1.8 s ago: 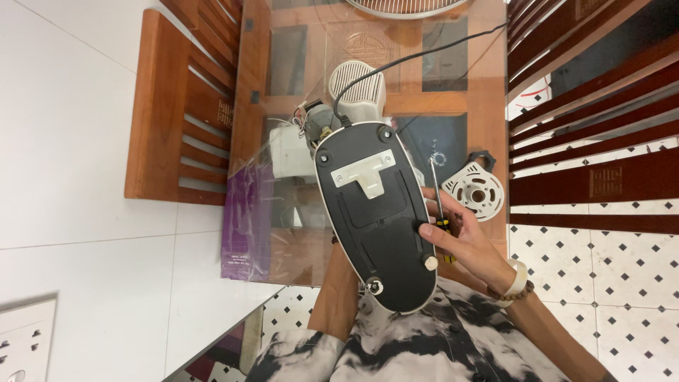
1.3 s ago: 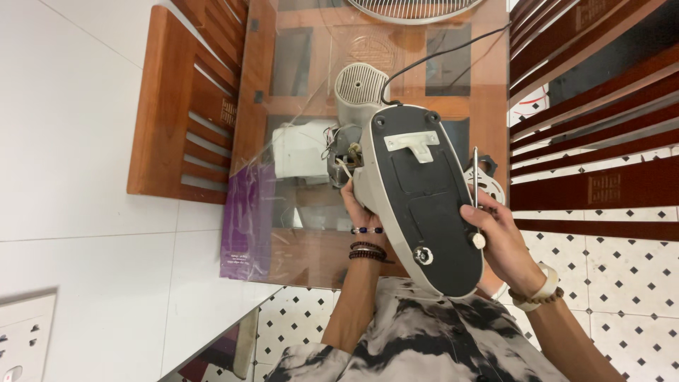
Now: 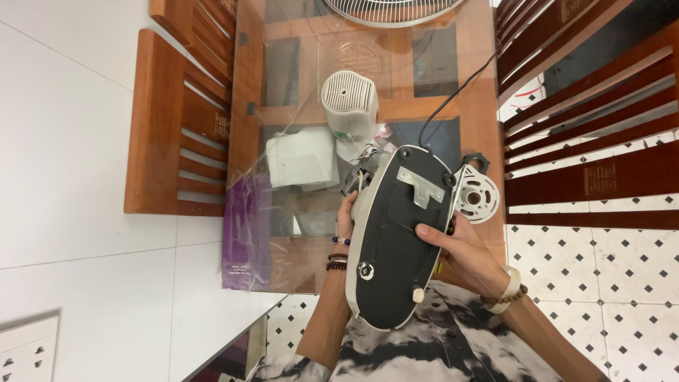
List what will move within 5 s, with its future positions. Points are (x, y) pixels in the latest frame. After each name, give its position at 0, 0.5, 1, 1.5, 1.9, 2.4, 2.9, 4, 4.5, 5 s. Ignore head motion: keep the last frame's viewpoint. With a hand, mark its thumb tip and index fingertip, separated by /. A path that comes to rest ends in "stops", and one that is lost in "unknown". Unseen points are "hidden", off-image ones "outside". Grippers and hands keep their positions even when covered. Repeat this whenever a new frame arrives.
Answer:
fan body with black oval base: (404, 237) (391, 228) (348, 226) (333, 213) (335, 207) (334, 207) (330, 206) (329, 192) (312, 193) (319, 192)
yellow and black screwdriver: (450, 225) (445, 227) (409, 233) (428, 212) (443, 161) (434, 154) (411, 142) (400, 130) (371, 138) (387, 134)
small metal screw: (319, 169) (319, 169) (319, 169) (319, 169) (319, 169) (389, 155) (383, 153) (379, 143) (365, 143) (370, 140)
left hand: (355, 191)/(370, 190) (360, 236)/(399, 244) (341, 237)/(337, 218) (316, 230)/(304, 218) (311, 225)/(298, 213) (311, 222)/(297, 209) (312, 222)/(296, 208) (317, 205)/(299, 188) (292, 200)/(267, 192) (295, 200)/(265, 194)
right hand: (423, 228)/(419, 207) (413, 223)/(413, 208) (370, 230)/(380, 217) (427, 230)/(411, 201) (444, 161)/(453, 147) (434, 153)/(435, 142) (406, 128)/(419, 123) (389, 143)/(401, 123) (369, 131)/(421, 124) (399, 147)/(397, 126)

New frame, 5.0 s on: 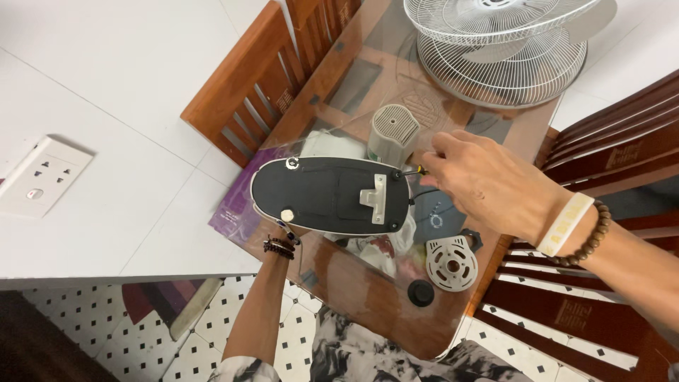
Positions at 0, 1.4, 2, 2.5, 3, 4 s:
yellow and black screwdriver: (421, 170) (434, 167) (435, 177) (430, 179) (435, 183) (450, 184)
left hand: (307, 191)/(285, 173) (316, 197)/(295, 174) (323, 203)/(304, 176) (323, 205)/(306, 177) stops
right hand: (425, 185)/(431, 168) (427, 172)/(460, 163) (431, 195)/(454, 180) (448, 203)/(443, 173) (434, 198)/(447, 185) (454, 200)/(468, 192)

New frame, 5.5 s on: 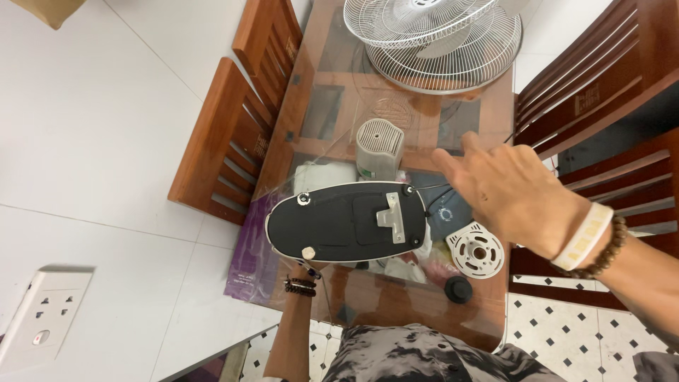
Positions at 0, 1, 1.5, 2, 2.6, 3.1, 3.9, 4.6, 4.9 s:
fan body with black oval base: (347, 222) (350, 215) (347, 217) (347, 210) (346, 210) (351, 202) (352, 198) (352, 205) (356, 209)
yellow and black screwdriver: (446, 185) (478, 164) (465, 169) (467, 175) (462, 164) (486, 157) (492, 251) (436, 262) (441, 263)
small metal screw: (408, 190) hidden hidden hidden hidden (414, 175) hidden hidden hidden
left hand: (338, 233)/(319, 213) (340, 233)/(326, 216) (342, 222)/(327, 202) (344, 220)/(331, 200) (345, 214)/(334, 195) (346, 215)/(337, 197) (335, 219)/(326, 205) (319, 226)/(314, 216) (264, 197)/(284, 186)
right hand: (471, 194)/(445, 155) (421, 184)/(409, 173) (415, 188)/(404, 178) (412, 187)/(401, 178) (402, 192)/(408, 185) (424, 187)/(408, 173) (423, 232)/(430, 229) (409, 222)/(417, 228) (412, 219)/(418, 227)

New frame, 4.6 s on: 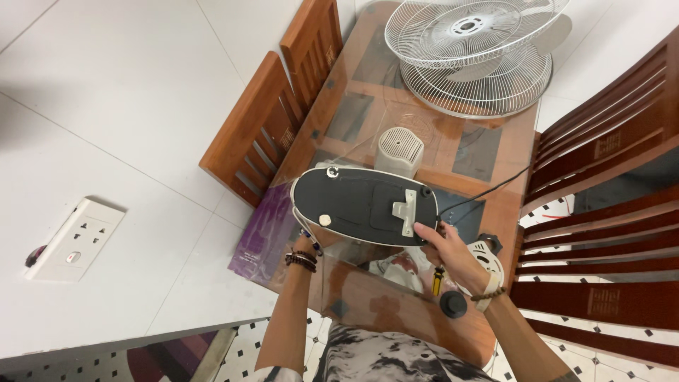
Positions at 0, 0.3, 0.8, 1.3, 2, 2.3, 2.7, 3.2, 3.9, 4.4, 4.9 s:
yellow and black screwdriver: (439, 270) (444, 271) (453, 284) (451, 317) (451, 187) (386, 156) (351, 147) (333, 150) (345, 135) (332, 151) (338, 141)
left hand: (330, 222)/(325, 213) (290, 180)/(308, 175) (325, 185)/(314, 166) (326, 183)/(314, 166) (321, 184)/(308, 167) (320, 184)/(307, 167) (322, 187)/(308, 168) stops
right hand: (419, 228)/(426, 236) (423, 225)/(427, 234) (439, 214)/(426, 227) (447, 295)/(433, 300) (457, 189)/(461, 165) (399, 143)/(411, 127) (357, 132)/(372, 121) (327, 143)/(350, 128) (344, 120)/(379, 107) (342, 163)/(346, 144) (335, 134)/(345, 101)

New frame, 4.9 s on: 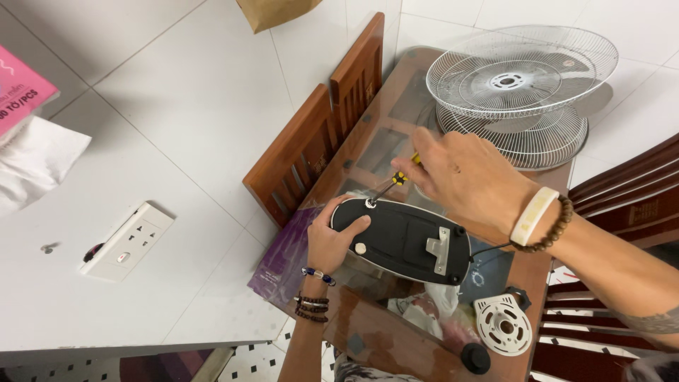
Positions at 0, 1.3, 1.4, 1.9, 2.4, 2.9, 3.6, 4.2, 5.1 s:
yellow and black screwdriver: (401, 176) (386, 182) (386, 178) (386, 179) (386, 179) (403, 169) (410, 180) (454, 157) (435, 173)
left hand: (367, 220)/(355, 199) (370, 217)/(358, 198) (370, 216)/(358, 197) (371, 215)/(358, 197) (371, 216)/(360, 197) (373, 216)/(361, 198) (373, 219)/(369, 198) (377, 220)/(371, 197) (376, 216)/(366, 193)
right hand: (402, 169)/(414, 142) (413, 196)/(398, 186) (387, 197)/(397, 173) (386, 186)/(392, 175) (382, 201)/(383, 171) (396, 185)/(410, 170) (419, 186)/(412, 172) (414, 192)/(420, 188) (390, 202)/(383, 192)

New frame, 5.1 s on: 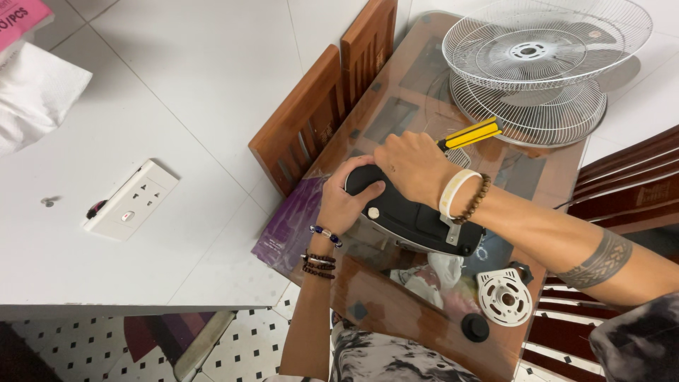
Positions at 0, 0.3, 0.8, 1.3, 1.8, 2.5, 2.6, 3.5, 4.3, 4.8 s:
yellow and black screwdriver: (447, 143) (446, 143) (453, 133) (442, 118) (456, 136) (450, 128) (448, 129) (463, 147) (509, 161) (546, 305)
small metal screw: hidden hidden (387, 167) (385, 166) (382, 166) (385, 167) (386, 168) (385, 163) (420, 164) (517, 236)
right hand: (397, 172)/(390, 161) (396, 174)/(390, 160) (399, 171)/(408, 166) (406, 172)/(379, 159) (386, 176)/(396, 163) (402, 174)/(390, 161) (403, 175)/(387, 161) (387, 174)/(401, 164) (427, 173)/(429, 162) (523, 239)/(529, 239)

